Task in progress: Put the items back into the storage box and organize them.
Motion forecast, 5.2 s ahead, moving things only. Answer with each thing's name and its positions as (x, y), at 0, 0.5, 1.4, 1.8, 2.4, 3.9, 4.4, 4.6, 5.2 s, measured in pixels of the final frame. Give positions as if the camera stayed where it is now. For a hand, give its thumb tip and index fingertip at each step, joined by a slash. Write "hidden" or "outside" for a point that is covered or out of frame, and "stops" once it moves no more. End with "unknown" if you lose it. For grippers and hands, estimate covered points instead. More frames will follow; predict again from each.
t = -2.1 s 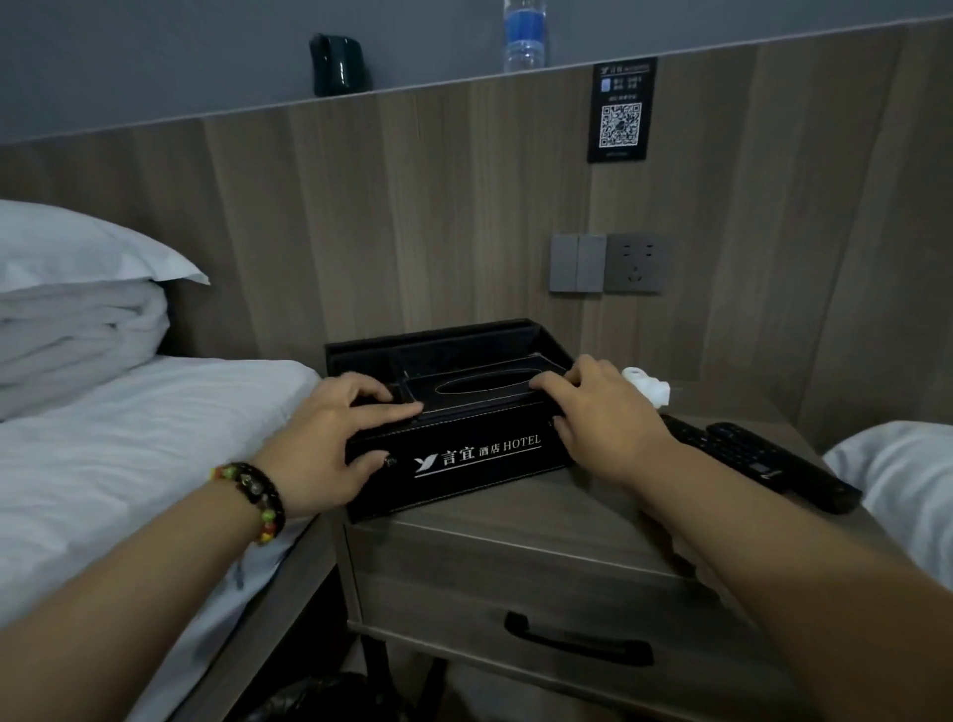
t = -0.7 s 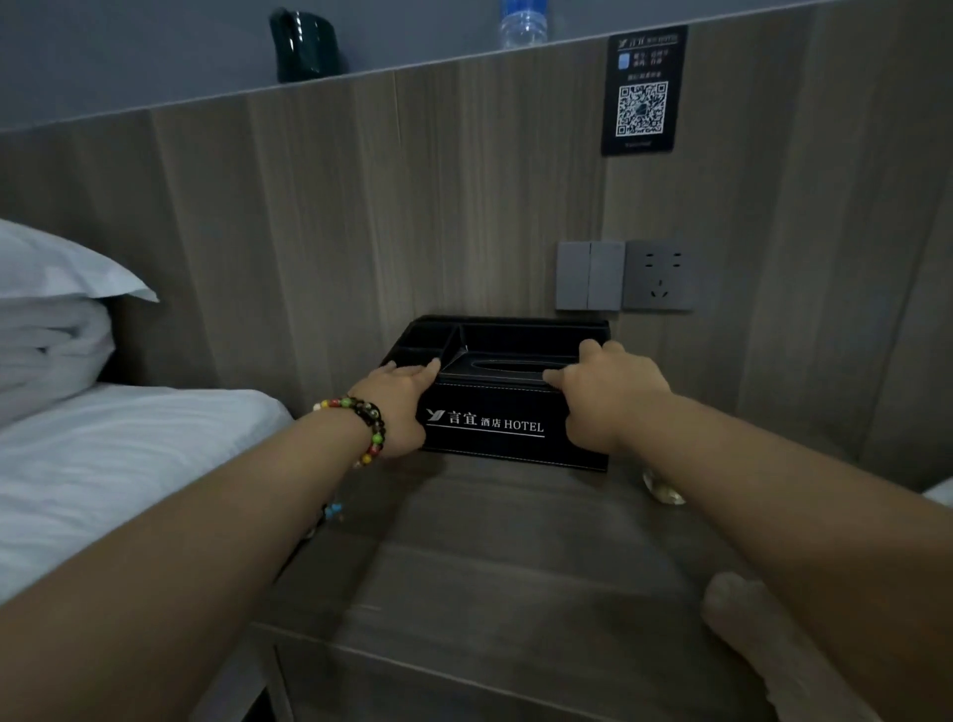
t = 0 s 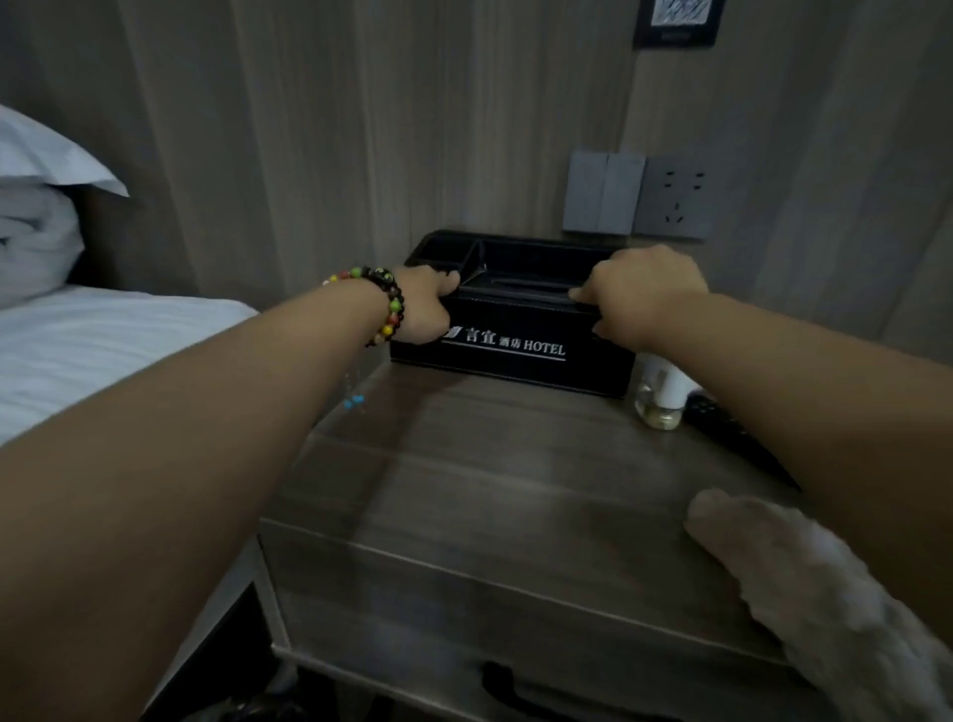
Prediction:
black remote with many buttons: (804, 458) (804, 458) (825, 466) (871, 442) (764, 470) (453, 156) (443, 240) (437, 253) (440, 244)
left hand: (429, 318)/(451, 267) (654, 396)/(679, 303) (801, 447)/(811, 438) (785, 414)/(865, 393) (648, 431)/(601, 363) (437, 316)/(411, 310) unknown
right hand: (589, 311)/(583, 282) outside outside outside (865, 563)/(829, 535) (472, 98)/(471, 84) (440, 197)/(439, 192) (431, 223)/(429, 217) (764, 91)/(750, 50)

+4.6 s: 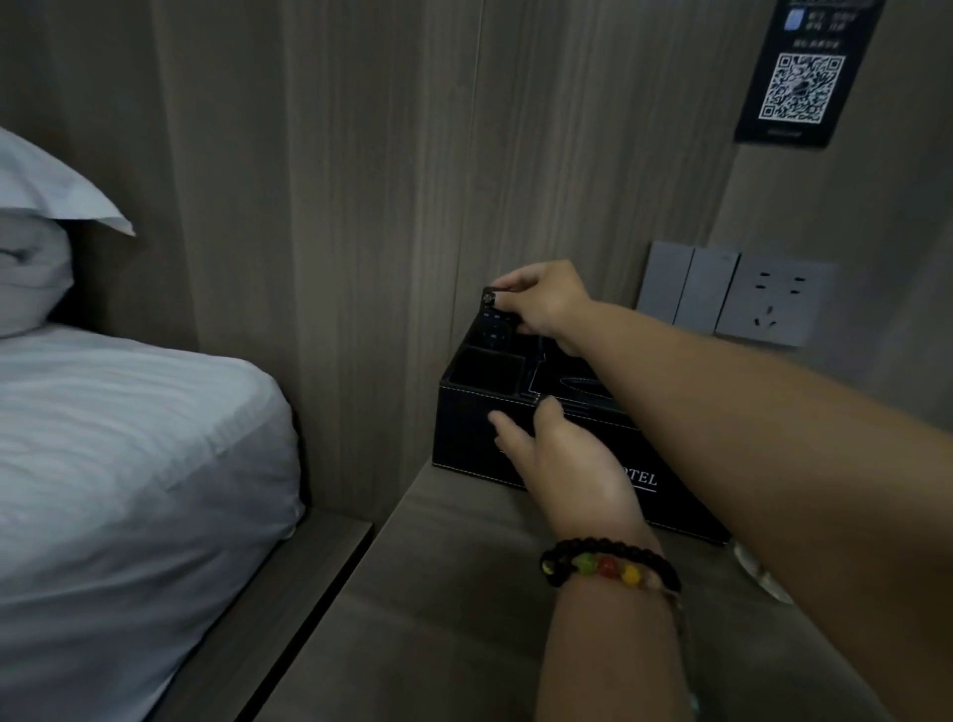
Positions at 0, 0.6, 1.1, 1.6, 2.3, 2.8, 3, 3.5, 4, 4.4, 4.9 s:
slim black remote: outside outside outside outside outside (673, 229) (551, 228) (528, 278) (525, 285) (524, 297) (524, 287)
white plug-in mosquito repellent: (759, 573) (759, 573) (759, 573) (759, 573) (804, 548) (536, 364) (441, 425) (435, 445) (458, 441) (462, 439) (478, 382)
right hand: (489, 300)/(489, 294) outside outside outside outside (668, 208)/(741, 110) (537, 214)/(581, 119) (519, 271)/(555, 201) (526, 266)/(542, 214) (536, 281)/(539, 246) (554, 255)/(546, 255)

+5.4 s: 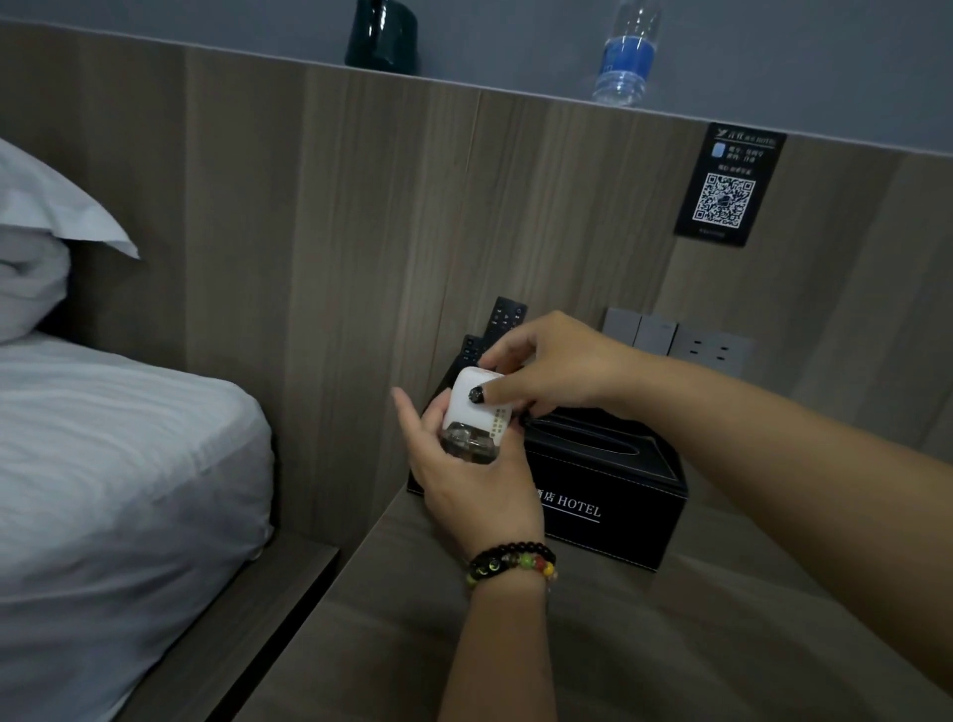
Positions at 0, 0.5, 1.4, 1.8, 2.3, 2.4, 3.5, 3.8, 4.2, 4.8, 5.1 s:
white plug-in mosquito repellent: (476, 414) (485, 373) (458, 406) (467, 405) stops
beige cleaning cloth: outside outside outside outside outside outside outside (745, 714) (806, 690) outside outside
left hand: (522, 417)/(392, 385) (508, 444)/(392, 420) (519, 472)/(445, 436) (527, 468)/(443, 438) (766, 555)/(709, 491) (905, 673)/(886, 605) outside outside outside outside outside
right hand: (474, 393)/(475, 377) (489, 357)/(493, 343) (452, 403)/(455, 385) (534, 401)/(525, 381) outside outside outside outside outside outside outside

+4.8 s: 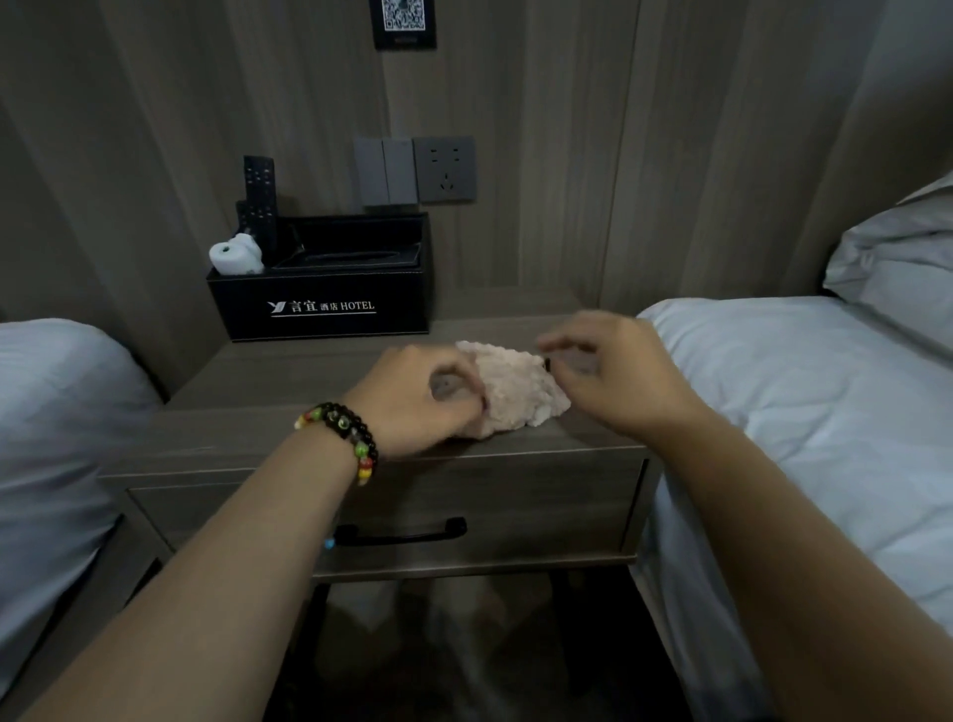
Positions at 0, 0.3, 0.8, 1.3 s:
beige cleaning cloth: (506, 389) (492, 402) (498, 402) (514, 390)
left hand: (489, 405)/(493, 393) (489, 411)/(501, 377) (492, 400)/(506, 358) (420, 387)/(402, 331)
right hand: (554, 359)/(529, 341) (512, 391)/(511, 407) (500, 387)/(487, 348) (503, 391)/(498, 369)

